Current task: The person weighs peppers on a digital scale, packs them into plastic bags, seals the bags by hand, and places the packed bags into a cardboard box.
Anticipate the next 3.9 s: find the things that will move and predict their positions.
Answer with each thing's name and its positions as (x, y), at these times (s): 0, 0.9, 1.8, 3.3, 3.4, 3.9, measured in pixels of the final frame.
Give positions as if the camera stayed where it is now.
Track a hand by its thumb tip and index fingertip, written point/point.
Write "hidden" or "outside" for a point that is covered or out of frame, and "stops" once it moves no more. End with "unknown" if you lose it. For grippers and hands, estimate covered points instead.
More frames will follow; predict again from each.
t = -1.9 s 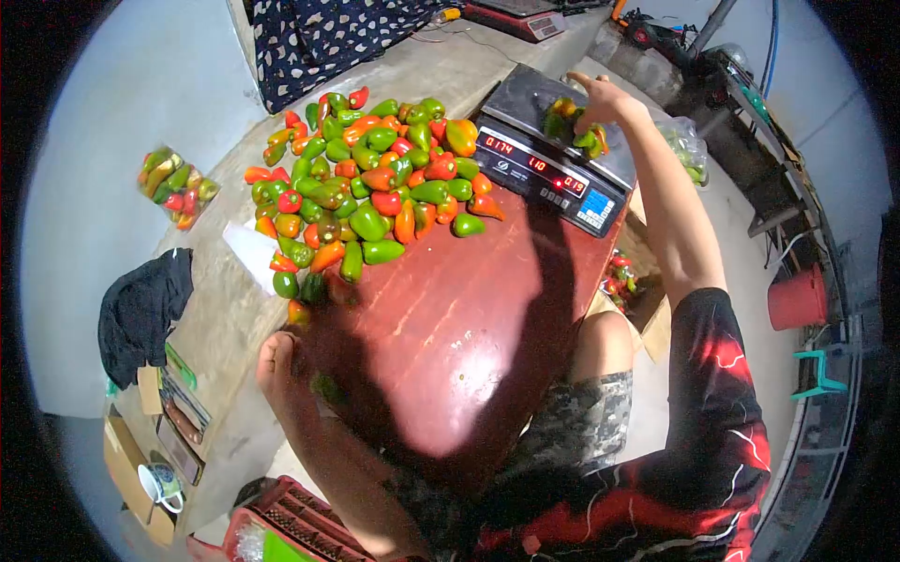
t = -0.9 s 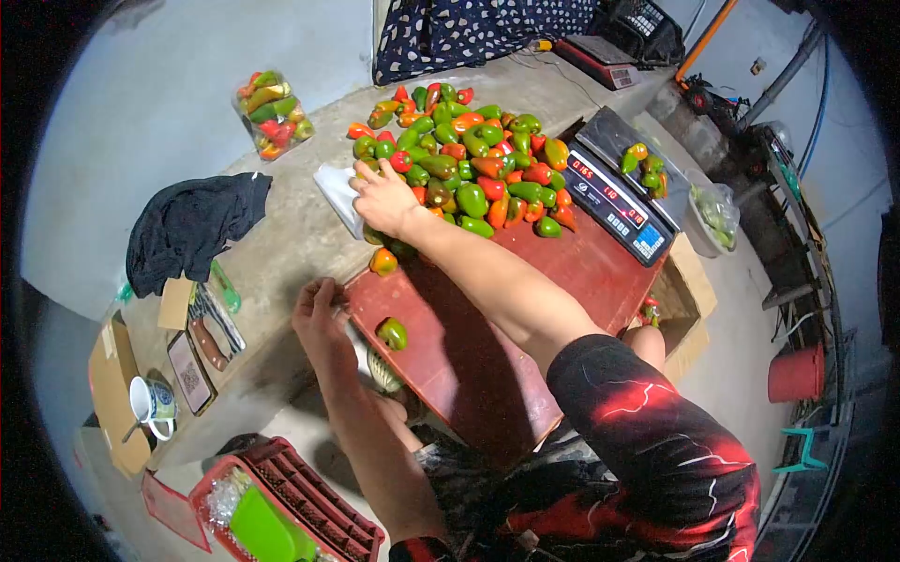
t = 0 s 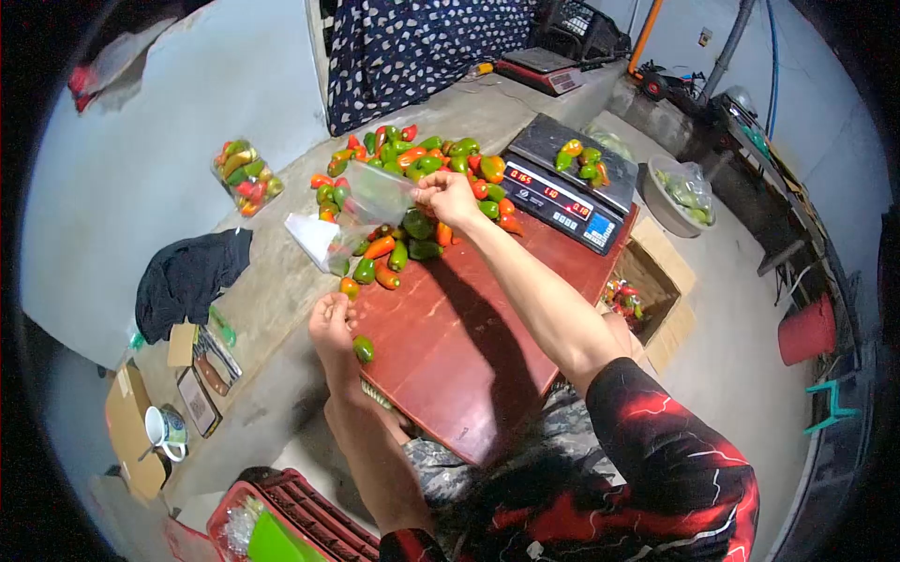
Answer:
clear plastic bag: (377, 194) (507, 345) (563, 372) (479, 331) (480, 329) (479, 345)
clear plastic bag: (346, 244) (460, 314) stops
left hand: (342, 297)/(344, 296) (501, 331)/(500, 330) (574, 340)/(566, 326) (394, 277)/(395, 287) (395, 277)/(400, 284) (384, 283)/(388, 295)
right hand: (408, 192)/(420, 197) (532, 340)/(527, 339) (592, 330)/(598, 321) (563, 327)/(563, 336) (570, 317)/(567, 337) (570, 323)/(570, 326)

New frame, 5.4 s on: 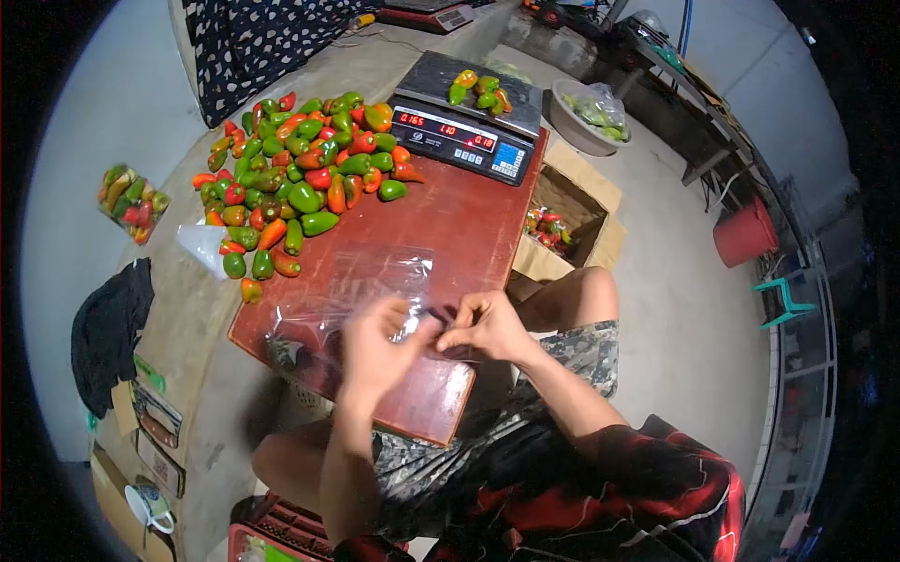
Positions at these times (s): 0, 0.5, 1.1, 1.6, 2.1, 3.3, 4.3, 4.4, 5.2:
clear plastic bag: (368, 326) (446, 318) (379, 269) (320, 278) (376, 309) (374, 268) (390, 262) (388, 262) (377, 260)
small green pepper: (392, 190) (392, 190) (392, 190) (374, 179) (387, 188) (518, 114) (528, 114) (528, 111) (520, 107)
left hand: (423, 324)/(407, 315) (432, 338)/(428, 334) (402, 321)/(410, 310) (345, 322)/(360, 299) (383, 334)/(398, 327) (408, 307)/(419, 305) (415, 299)/(423, 294) stops
right hand: (439, 337)/(464, 332) (469, 277)/(483, 288) (405, 292)/(402, 264) (369, 191)/(377, 166) (389, 190)/(379, 172) (511, 124)/(520, 102) (521, 124)/(530, 106) (520, 120)/(530, 104) (496, 116)/(498, 98)

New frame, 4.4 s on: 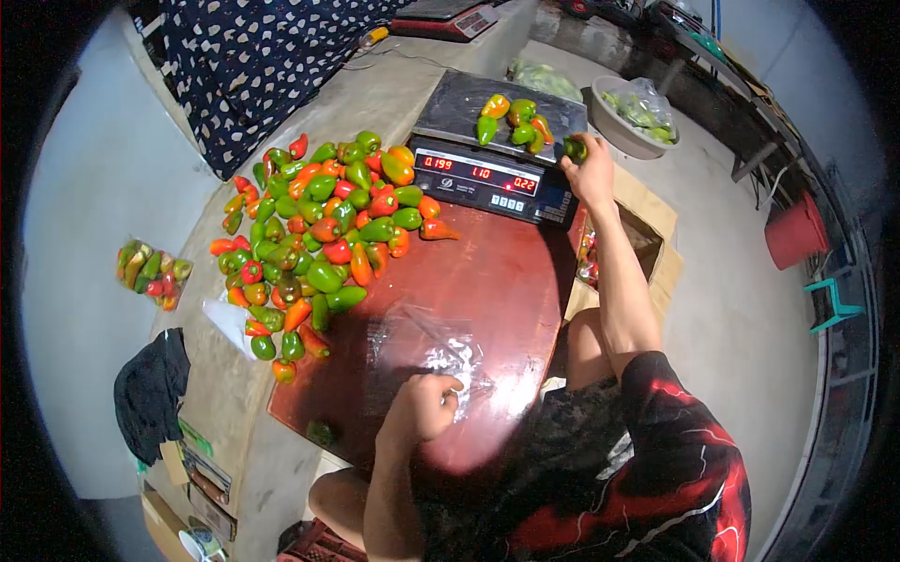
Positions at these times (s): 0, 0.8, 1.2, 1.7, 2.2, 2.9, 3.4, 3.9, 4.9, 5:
clear plastic bag: (420, 354) (408, 352) (406, 354) (400, 358) (402, 358) (408, 354) (400, 354) (404, 346) (405, 331) (404, 338)
curved yellow-green pepper: (527, 135) (525, 136) (434, 237) (416, 262) stops
small green pepper: (574, 148) (564, 148) (558, 148) (558, 148) (558, 148) (557, 146) (547, 137) (538, 129) (444, 238) (416, 346)
pointed red-orange pepper: (437, 229) (437, 229) (441, 228) (445, 226) (506, 134) (517, 135) (517, 135) (519, 138) (523, 289) (509, 375)
slim orange-green pepper: (543, 129) (543, 129) (543, 129) (543, 129) (543, 129) (543, 129) hidden hidden (504, 261) (483, 348)
left hand: (449, 395)/(459, 386) (446, 394)/(453, 385) (442, 397)/(448, 388) (437, 401)/(446, 391) (438, 399)/(443, 390) (440, 398)/(445, 390) (431, 398)/(437, 389) (434, 392)/(438, 381) (410, 375)/(400, 333) (420, 372)/(388, 317)
right hand: (565, 157)/(574, 136) (536, 157)/(536, 134) (455, 240)/(454, 225) (443, 240)/(436, 215) (516, 149)/(516, 124) (549, 155)/(557, 130) (520, 150)/(519, 92) (515, 143)/(497, 99) (542, 309)/(492, 250) (538, 391)/(463, 347)

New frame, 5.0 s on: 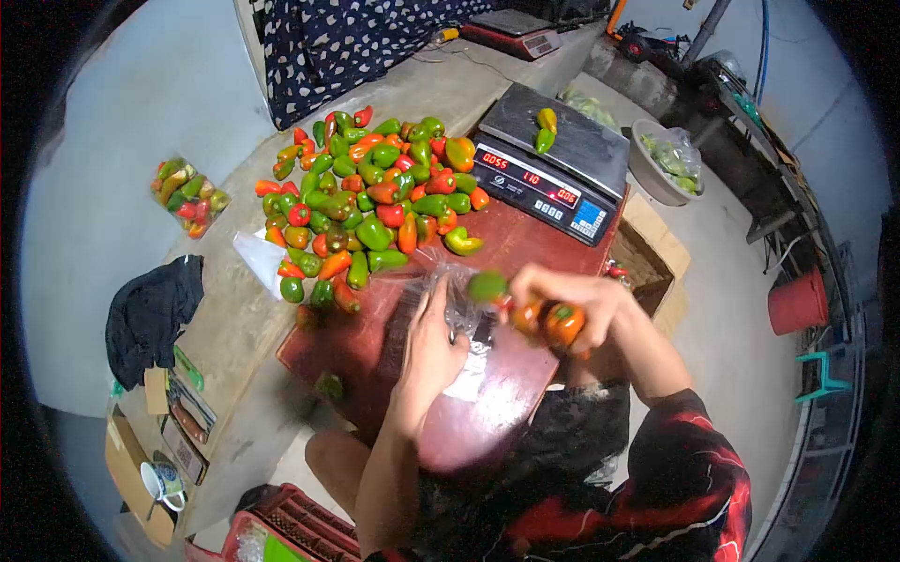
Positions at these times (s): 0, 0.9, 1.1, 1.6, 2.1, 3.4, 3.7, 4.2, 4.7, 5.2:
clear plastic bag: (451, 298) (440, 305) (430, 299) (430, 292) (437, 318) (526, 467) (527, 452) (533, 447) (497, 449) (486, 442)
small pointed light green pepper: (544, 140) (544, 140) (539, 136) (525, 124) hidden hidden hidden hidden hidden hidden
pointed red-orange pepper: (564, 323) hidden hidden (435, 293) hidden hidden hidden hidden hidden hidden
left hand: (458, 332)/(441, 276) (439, 328)/(403, 269) (437, 334)/(405, 271) (437, 331)/(409, 264) (450, 337)/(424, 268) (495, 444)/(469, 348) (476, 423)/(450, 332) (496, 435)/(456, 372) (491, 419)/(488, 400) (472, 410)/(463, 405)
right hand: (574, 354)/(518, 303) (498, 206)/(488, 192) (525, 151)/(534, 106) (523, 134)/(519, 113) (431, 284)/(416, 273) (548, 417)/(544, 404) (529, 413)/(540, 384) (506, 426)/(503, 403) (419, 492)/(426, 463) (444, 456)/(450, 431)

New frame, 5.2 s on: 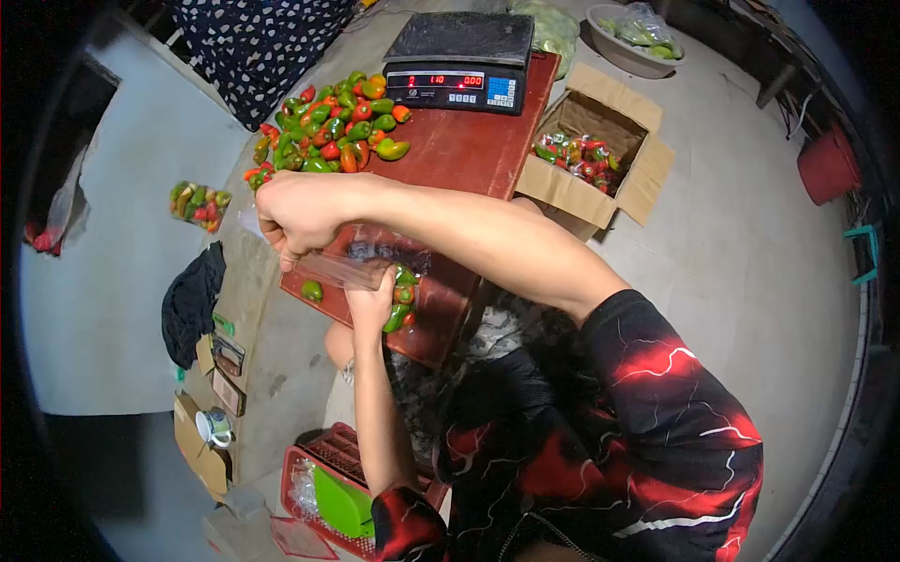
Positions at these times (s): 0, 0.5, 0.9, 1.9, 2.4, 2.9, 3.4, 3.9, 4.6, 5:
clear plastic bag: (382, 284) (378, 283) (386, 282) (414, 239) (392, 239) (419, 323) (400, 344) (405, 232) (408, 294) (416, 303)
left hand: (394, 271)/(386, 268) (400, 269)/(387, 256) (401, 264)/(400, 272) (390, 265)/(386, 265) (368, 269)/(369, 269) (385, 292)/(383, 291) (390, 297)/(390, 292) (381, 275)/(382, 266) (379, 299)/(388, 281) (400, 298)/(403, 287)
right hand: (294, 265)/(294, 245) (297, 288)/(298, 268) (316, 362)/(308, 349) (432, 310)/(424, 315) (418, 295)/(418, 308) (437, 307)/(420, 299) (436, 265)/(430, 283) (423, 270)/(419, 294) (415, 279)/(396, 276) (417, 287)/(395, 282)

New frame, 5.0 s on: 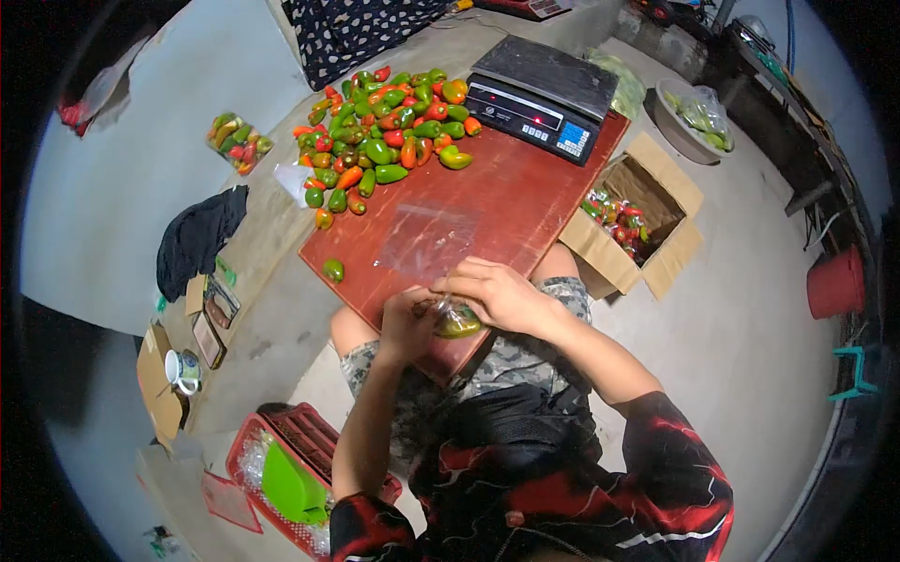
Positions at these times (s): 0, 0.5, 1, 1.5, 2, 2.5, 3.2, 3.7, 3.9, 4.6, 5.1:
clear plastic bag: (454, 318) (453, 318) (439, 285) (442, 288) (444, 290) (446, 291) (460, 286) (536, 260) (595, 283) (630, 226) (619, 191)
left hand: (436, 307)/(442, 297) (440, 306)/(445, 301) (434, 298)/(436, 293) (437, 302)/(441, 298) (441, 301)/(446, 299) (440, 299)/(449, 298) (450, 295)/(444, 281) (520, 264)/(518, 239) (530, 277)/(519, 248) (313, 342)/(286, 343) (299, 331)/(275, 328)
right hand: (463, 303)/(444, 292) (454, 299)/(455, 292) (450, 304)/(444, 293) (451, 309)/(450, 299) (454, 310)/(450, 299) (460, 307)/(454, 296) (468, 299)/(468, 290) (561, 271)/(549, 242) (616, 275)/(590, 257) (632, 211)/(627, 217) (633, 189)/(629, 186)

